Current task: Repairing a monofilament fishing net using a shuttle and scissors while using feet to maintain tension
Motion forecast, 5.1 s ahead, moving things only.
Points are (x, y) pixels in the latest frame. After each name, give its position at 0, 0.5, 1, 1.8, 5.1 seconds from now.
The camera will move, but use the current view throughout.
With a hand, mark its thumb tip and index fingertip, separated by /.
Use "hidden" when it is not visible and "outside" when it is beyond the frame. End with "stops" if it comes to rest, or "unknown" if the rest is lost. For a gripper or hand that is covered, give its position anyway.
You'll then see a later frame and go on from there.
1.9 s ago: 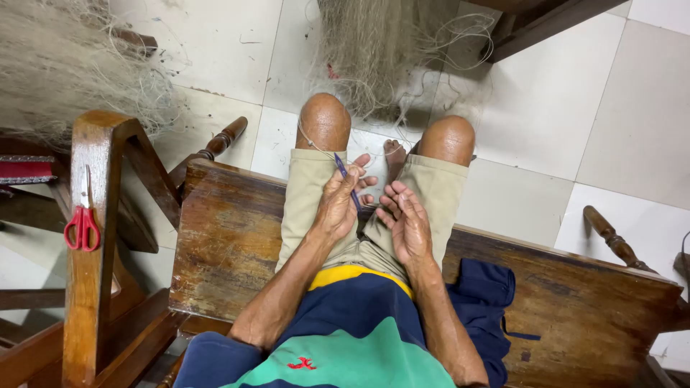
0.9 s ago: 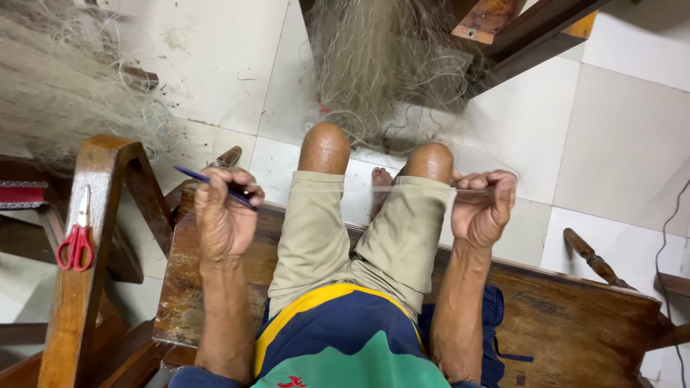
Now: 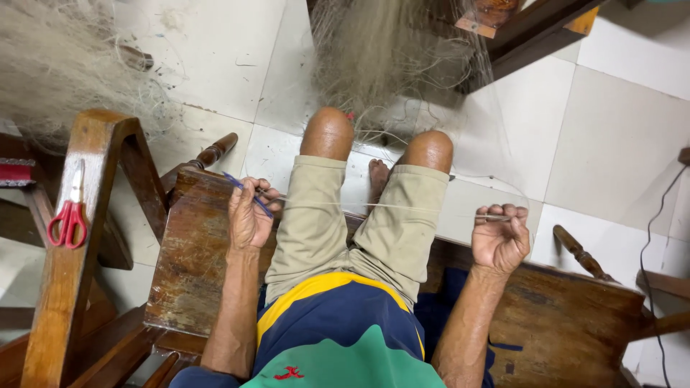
blue netting shuttle: (250, 195) (212, 176) (161, 165) (92, 149) hidden
monofilament fishing net: (377, 54) (401, 73) (420, 109) (420, 109) (416, 65)
white nylon line: (377, 205) (352, 201) (342, 207) (340, 192) (261, 137)
left hand: (249, 180)/(257, 182) (209, 160)/(218, 161) (155, 145)/(161, 148) (70, 120)/(82, 126) unknown
right hand: (516, 217)/(522, 212) (505, 213)/(500, 208) (477, 230)/(485, 221) (551, 225)/(545, 227) (546, 217)/(541, 218)

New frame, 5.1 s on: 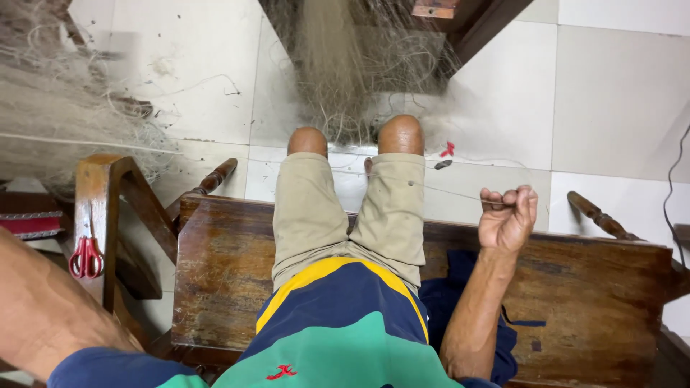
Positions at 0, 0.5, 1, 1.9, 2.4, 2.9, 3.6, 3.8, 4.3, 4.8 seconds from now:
blue netting shuttle: hidden hidden outside (17, 210) (54, 227) (260, 233) (391, 235) (385, 242) (322, 204) (199, 197)
monofilament fishing net: (347, 65) (338, 63) (337, 55) (339, 48) (331, 57) (288, 71) (279, 73) (273, 71) (271, 72) (290, 70)
white nylon line: (237, 158) (228, 164) (227, 178) (255, 179) (235, 225) (300, 235) (438, 233) (455, 243) (444, 242) (495, 225)
right hand: (529, 189)/(523, 191) (532, 188)/(526, 184) (552, 180)/(548, 181) (501, 174)/(511, 170) (464, 179)/(477, 172) (322, 266)/(284, 239) (486, 247)/(453, 220) (539, 257)/(518, 216) (589, 240)/(551, 213) (687, 229)/(648, 190)

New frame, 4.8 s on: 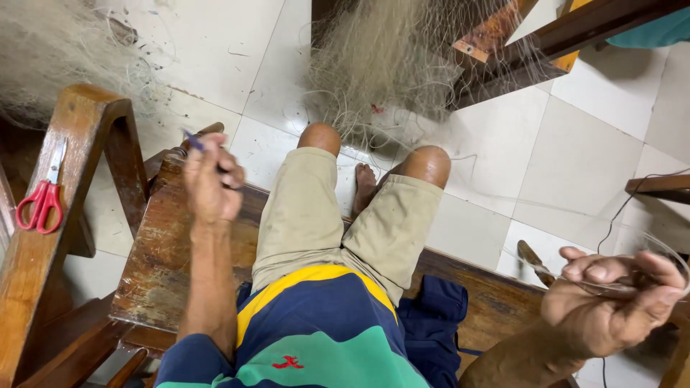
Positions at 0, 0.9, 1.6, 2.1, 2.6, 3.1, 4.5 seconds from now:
blue netting shuttle: (207, 154) (379, 169) (271, 107) (121, 165) (161, 180) (169, 196) (391, 224)
monofilament fishing net: (383, 59) (390, 59) (388, 44) (382, 50) (388, 60) (384, 52) (373, 44)
white nylon line: (528, 263) (503, 219) (552, 233) (360, 208) (355, 199) (343, 199) (418, 238)
left hand: (211, 141)/(223, 139) (393, 161)/(399, 169) (277, 96)/(276, 103) (132, 160)/(147, 172) (164, 164)/(171, 172) (182, 187)/(193, 189) (408, 227)/(415, 227)
right hand: (675, 301)/(650, 262) outside outside (678, 247)/(675, 231) (582, 209)/(578, 207) (512, 191)/(510, 186) (433, 242)/(423, 226)

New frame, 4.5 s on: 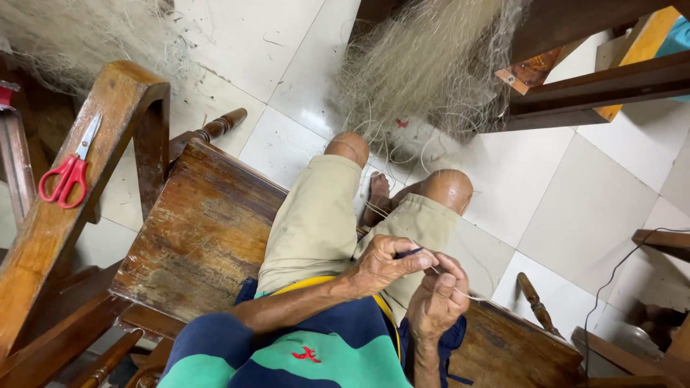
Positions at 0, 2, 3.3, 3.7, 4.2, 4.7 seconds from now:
blue netting shuttle: (412, 253) (196, 23) (242, 168) (306, 209) (238, 193) (115, 125)
white nylon line: (437, 272) (422, 153) (400, 247) (364, 219) (343, 210) (351, 182)
left hand: (429, 261)/(435, 260) outside/(206, 1) (255, 157)/(268, 163) (315, 198)/(331, 198) (246, 176)/(259, 179) (127, 100)/(141, 106)
right hand: (451, 278)/(442, 258) (672, 320)/(646, 293) (432, 242)/(427, 235) (355, 219)/(348, 214) (445, 202)/(436, 196) (530, 216)/(523, 213)

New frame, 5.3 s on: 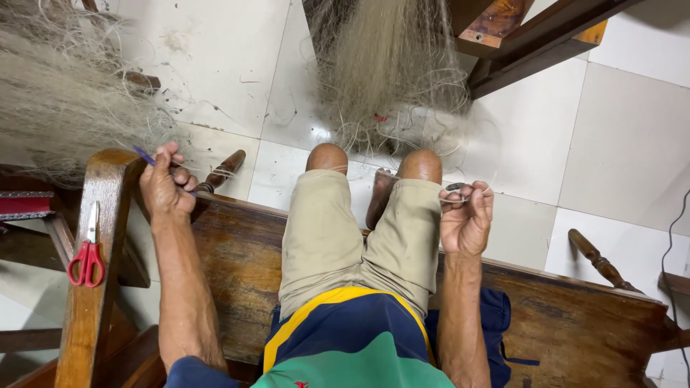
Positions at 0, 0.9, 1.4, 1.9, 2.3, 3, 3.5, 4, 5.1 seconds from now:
blue netting shuttle: (162, 170) (348, 212) (337, 230) (273, 211) (278, 212) (269, 211) (263, 202) (278, 179) (278, 186)
monofilament fishing net: (386, 67) (386, 74) (386, 74) (386, 74) (392, 77) (383, 71) (380, 71) (378, 68) (355, 67)
white nylon line: (340, 167) (374, 208) (400, 228) (367, 193) (377, 198) (388, 196) (376, 178) (389, 192) (333, 177)
left hand: (160, 145)/(173, 145) (362, 198)/(368, 196) (352, 222)/(356, 227) (277, 193)/(284, 194) (283, 194)/(288, 196) (268, 192)/(275, 194) (272, 185)/(276, 187) (293, 175)/(292, 177) (293, 184)/(293, 178)
right hand: (481, 190)/(480, 183) (389, 201)/(395, 201) (433, 185)/(431, 163) (473, 169)/(462, 170) (485, 179)/(487, 178) (534, 180)/(542, 179) (501, 166)/(503, 160) (463, 158)/(465, 151) (360, 124)/(340, 130)

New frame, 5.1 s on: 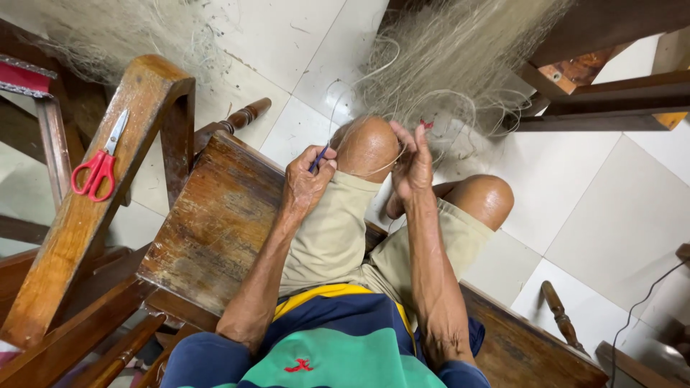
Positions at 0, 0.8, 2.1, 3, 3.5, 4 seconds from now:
blue netting shuttle: (317, 161) (323, 160) (324, 157) (276, 142) (362, 123) (561, 87)
monofilament fishing net: (453, 63) (453, 63) (453, 85) (457, 85) (464, 72) (489, 138)
white nylon line: (375, 170) (387, 190) (385, 192) (379, 201) (396, 206) (392, 204)
left hand: (333, 164)/(334, 157) (335, 163)/(334, 165) (341, 161)/(338, 161) (301, 139)/(299, 136) (387, 136)/(394, 155) (596, 119)/(562, 141)
right hand: (425, 128)/(395, 124) (472, 169)/(460, 150) (427, 160)/(428, 157) (429, 168)/(431, 167) stops

